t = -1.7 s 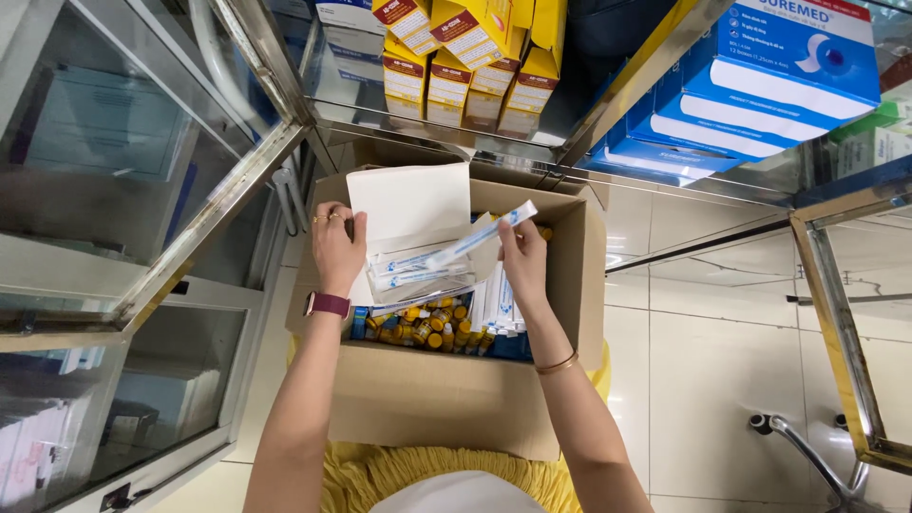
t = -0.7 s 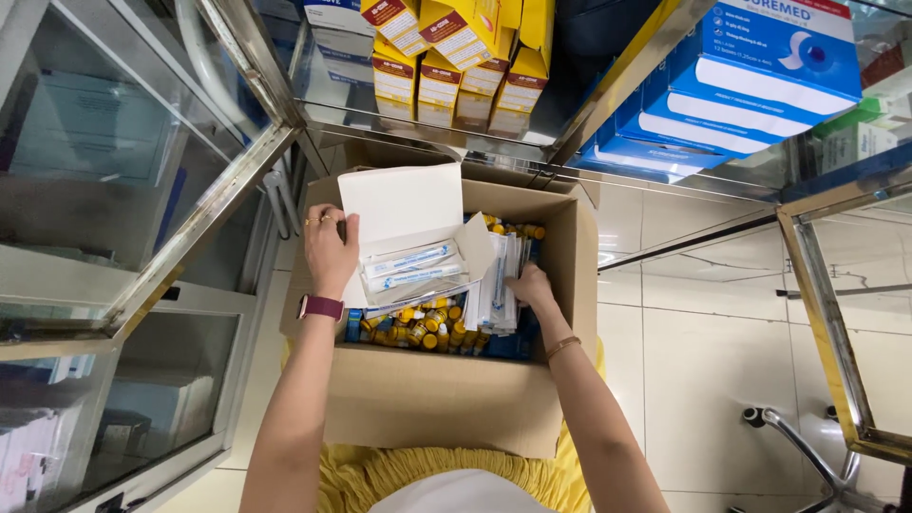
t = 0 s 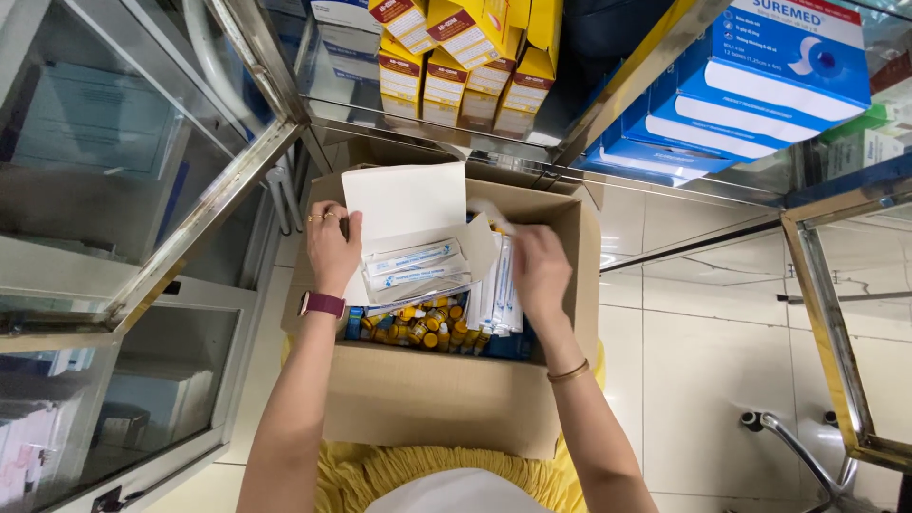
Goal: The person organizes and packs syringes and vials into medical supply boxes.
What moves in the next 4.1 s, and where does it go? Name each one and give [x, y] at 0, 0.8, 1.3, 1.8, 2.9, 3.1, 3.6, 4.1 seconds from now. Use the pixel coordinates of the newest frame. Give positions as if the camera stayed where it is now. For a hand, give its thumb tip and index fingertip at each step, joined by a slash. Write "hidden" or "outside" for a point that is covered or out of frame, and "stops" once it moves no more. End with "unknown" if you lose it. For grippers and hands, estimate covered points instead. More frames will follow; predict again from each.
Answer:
white and blue wrapped syringe: [499, 224] [414, 261] hidden hidden hidden hidden hidden hidden
white and blue wrapped syringe: hidden [514, 271] [445, 246] [412, 263] [412, 263] hidden hidden hidden
white and blue wrapped syringe: hidden hidden hidden [521, 270] [493, 207] [415, 258] stops
right hand: [515, 241]/[513, 236] [508, 278]/[522, 281] [484, 245]/[483, 233] [513, 271]/[527, 268] [499, 229]/[507, 218] [430, 270]/[433, 255] [474, 235]/[472, 234] [518, 268]/[530, 261]

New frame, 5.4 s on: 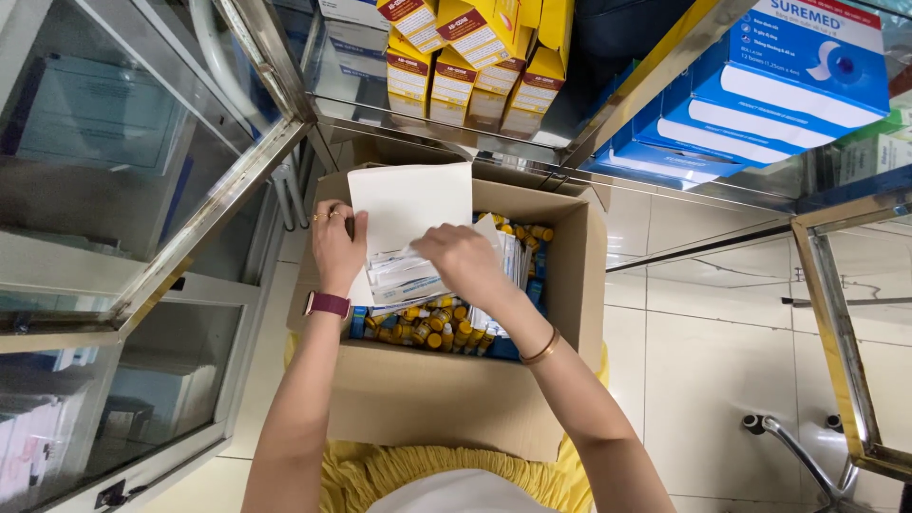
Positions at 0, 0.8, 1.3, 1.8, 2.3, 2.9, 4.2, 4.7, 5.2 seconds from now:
white and blue wrapped syringe: hidden hidden [523, 275] [536, 276] [490, 242] [416, 261] hidden hidden hidden
white and blue wrapped syringe: hidden hidden hidden hidden hidden hidden [460, 241] [416, 254] [416, 254]
right hand: [428, 253]/[415, 243] [531, 243]/[543, 235] [512, 266]/[523, 265] [531, 261]/[534, 254] [507, 231]/[509, 225] [486, 234]/[495, 206] [478, 241]/[483, 233] [473, 229]/[473, 219] [519, 265]/[525, 265]

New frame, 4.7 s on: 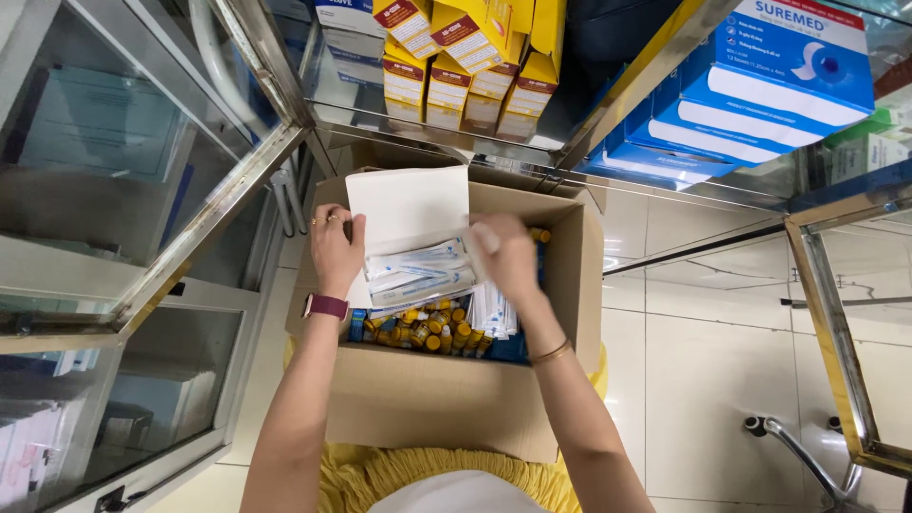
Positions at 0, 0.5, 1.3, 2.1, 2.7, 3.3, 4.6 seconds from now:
white and blue wrapped syringe: hidden [524, 269] [408, 263] [415, 267] hidden hidden hidden
white and blue wrapped syringe: hidden hidden hidden [542, 210] [414, 263] [415, 263] hidden
white and blue wrapped syringe: hidden hidden hidden hidden hidden [520, 268] [414, 264]
right hand: [474, 235]/[474, 225] [520, 270]/[526, 270] [425, 271]/[418, 252] [536, 225]/[539, 220] [417, 283]/[413, 272] [522, 264]/[531, 255] [507, 275]/[520, 267]

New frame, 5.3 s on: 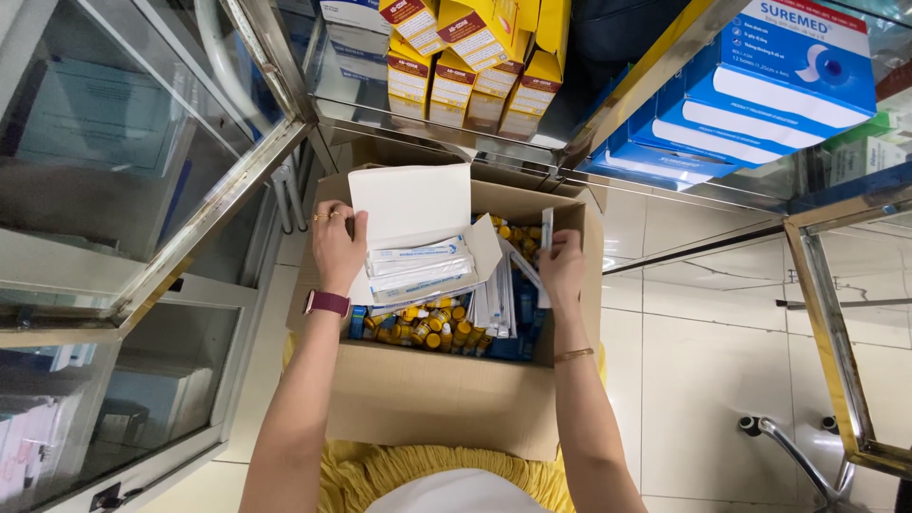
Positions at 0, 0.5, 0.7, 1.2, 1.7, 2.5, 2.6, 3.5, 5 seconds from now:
white and blue wrapped syringe: [546, 254] [421, 253] [416, 281] [416, 281] [416, 281] hidden hidden hidden hidden
white and blue wrapped syringe: hidden hidden hidden [522, 268] [416, 255] [412, 260] [412, 260] hidden hidden
white and blue wrapped syringe: hidden hidden hidden hidden hidden [517, 277] [517, 279] [409, 273] [416, 266]
right hand: [542, 248]/[553, 238] [453, 248]/[445, 235] [510, 226]/[509, 217] [525, 271]/[530, 268] [453, 254]/[435, 233] [510, 275]/[520, 271] [513, 273]/[522, 271] [425, 281]/[422, 276] [492, 272]/[504, 272]

